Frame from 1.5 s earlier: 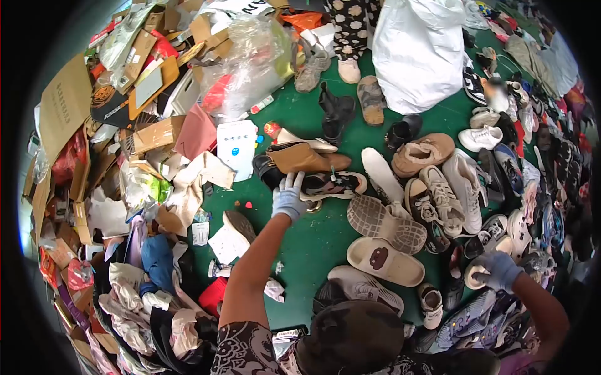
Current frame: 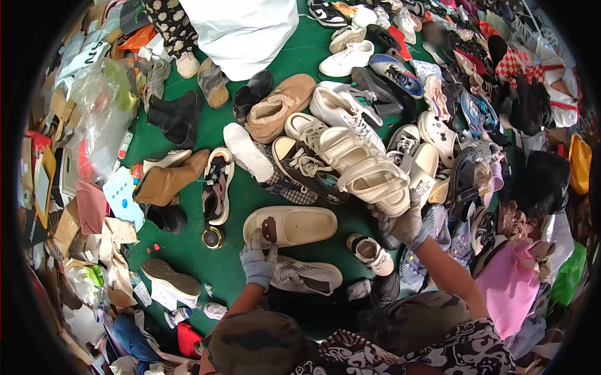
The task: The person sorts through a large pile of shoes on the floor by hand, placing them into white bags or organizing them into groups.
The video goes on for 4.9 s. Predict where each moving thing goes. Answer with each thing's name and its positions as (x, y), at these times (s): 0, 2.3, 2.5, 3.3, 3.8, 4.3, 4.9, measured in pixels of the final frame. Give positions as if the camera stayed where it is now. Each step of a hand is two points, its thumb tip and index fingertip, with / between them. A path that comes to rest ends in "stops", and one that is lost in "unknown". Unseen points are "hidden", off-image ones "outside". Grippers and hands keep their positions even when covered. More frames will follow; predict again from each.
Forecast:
cream strappy sandal: (366, 171) (487, 138) (483, 152) (527, 197) (510, 212) (521, 211) (521, 211)
blue striped slipper: (423, 248) (423, 248) (423, 248) (423, 248) (423, 248) (423, 241) (460, 238)
left hand: (275, 248)/(258, 230) (289, 219)/(278, 211) (297, 222)/(285, 209) (300, 223)/(285, 207) (287, 224)/(277, 206) (289, 219)/(279, 203) (444, 253)/(431, 252)
right hand: (416, 186)/(380, 189) (476, 165)/(462, 153) (470, 177)/(454, 165) (525, 221)/(516, 208) (495, 229)/(488, 233) (435, 246)/(445, 238) (462, 246)/(460, 230)

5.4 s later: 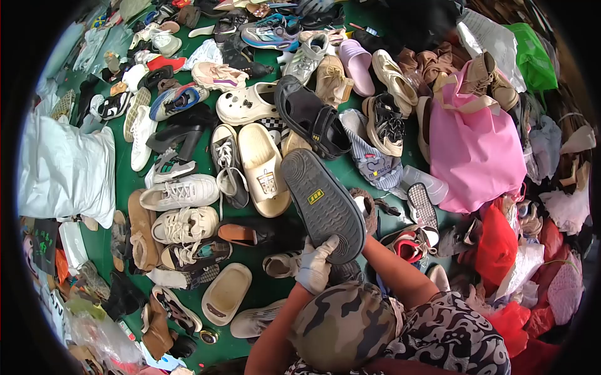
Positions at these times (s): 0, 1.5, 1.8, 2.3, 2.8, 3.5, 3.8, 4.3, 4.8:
blue striped slipper: (324, 205) (291, 200) (286, 189) (292, 114) (322, 26) outside (301, 0) outside hidden
blue striped slipper: (371, 153) (320, 190) (319, 202) (334, 102) (358, 14) outside outside outside hidden
left hand: (335, 238)/(324, 226) (312, 239)/(301, 222) (306, 246)/(298, 223) (231, 231)/(226, 225) (251, 245)/(246, 237) (251, 245)/(245, 241) stops
right hand: (336, 204)/(324, 199) (335, 242)/(346, 210) (333, 231)/(326, 211) (337, 109)/(312, 99) (347, 24)/(333, 19) outside outside outside (245, 75)/(244, 57)

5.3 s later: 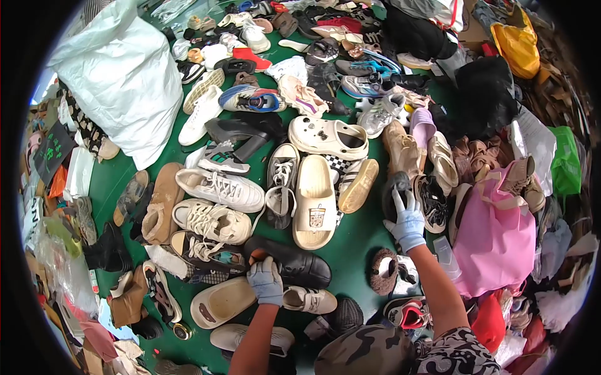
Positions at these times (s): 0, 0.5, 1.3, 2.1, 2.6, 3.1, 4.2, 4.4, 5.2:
black strap sandal: (398, 199) (414, 235) stops
small cream sneaker with black stripes: (357, 185) (357, 185) (357, 185) (357, 185) (380, 176) (380, 167) stops
black leather shoe with orange insole: (288, 262) (317, 269) (347, 281) (340, 280) stops
small black, green and white sneaker: (220, 158) (220, 158) (220, 158) (220, 158) (220, 158) (220, 158) (215, 159) (217, 160) (242, 153)
left hand: (274, 264)/(272, 258) (312, 267)/(308, 266) (327, 277)/(329, 269) (313, 284)/(304, 267) (326, 281)/(323, 257) (318, 283)/(316, 262) (244, 171)/(247, 159) (245, 171)/(247, 166) (247, 182)/(248, 165)
right hand: (389, 224)/(396, 190) (357, 228)/(372, 197) (372, 222)/(385, 210) (365, 217)/(380, 195) (373, 193)/(391, 189) (375, 181)/(384, 181) (351, 225)/(357, 214) stops

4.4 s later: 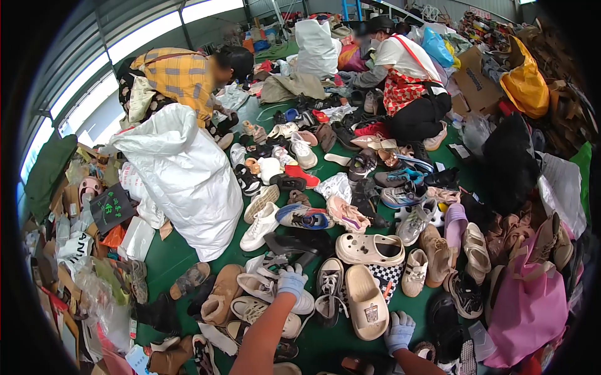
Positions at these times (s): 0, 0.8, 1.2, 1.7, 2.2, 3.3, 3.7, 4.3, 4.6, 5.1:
small black, green and white sneaker: (274, 267) (296, 270) (333, 278) (334, 275) (334, 272) (325, 278) (338, 297) (322, 265) stops
left hand: (298, 280)/(300, 275) (299, 293)/(300, 281) (339, 297)/(346, 286) (338, 300)/(341, 292) (340, 287)/(328, 285) (326, 291)/(322, 280) (337, 312)/(333, 299) (314, 275)/(305, 264) (348, 273)/(328, 259) (345, 273)/(330, 260)
right hand: (387, 324)/(393, 314) (387, 325)/(394, 314) (388, 324)/(394, 313) (388, 325)/(394, 314) (388, 324)/(394, 314) (389, 323)/(395, 313) (389, 324)/(395, 313) (389, 324)/(394, 314) (388, 325)/(394, 314) (415, 246)/(416, 234)

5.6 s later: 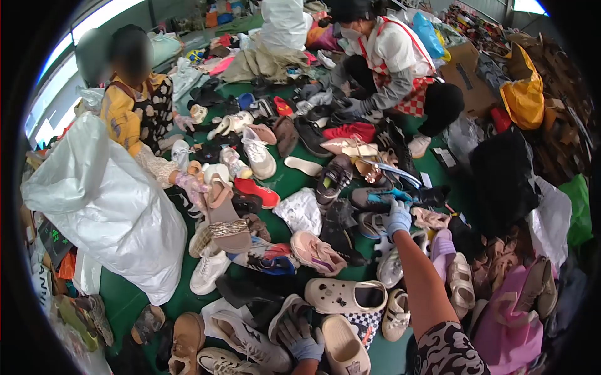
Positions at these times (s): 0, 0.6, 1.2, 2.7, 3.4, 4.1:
grey and turquoise sneaker: (380, 198) (386, 203) (381, 200) (346, 171) (356, 176) (383, 213)
right hand: (383, 217)/(392, 202) (385, 233)/(385, 224) (378, 222)/(383, 218) (354, 207)/(354, 183) (354, 196)/(370, 190) (361, 226)/(373, 222)

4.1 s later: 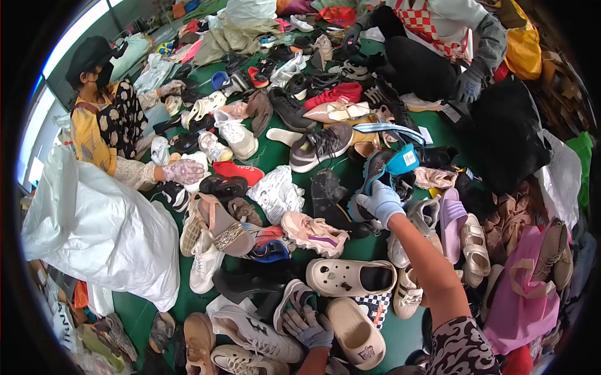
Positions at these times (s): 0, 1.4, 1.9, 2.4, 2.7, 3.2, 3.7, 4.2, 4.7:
black studded high-heeled shoe: (332, 202) (332, 202) (330, 208) (328, 207) (334, 174) (394, 116) (398, 114) (336, 27) (336, 27)
right hand: (357, 196)/(370, 190) (356, 246)/(370, 227) (358, 235)/(355, 227) (337, 226)/(353, 201) (357, 168)/(355, 178) (410, 111)/(401, 113) (422, 106)/(414, 112) (317, 165)/(316, 161) (289, 236)/(283, 229)

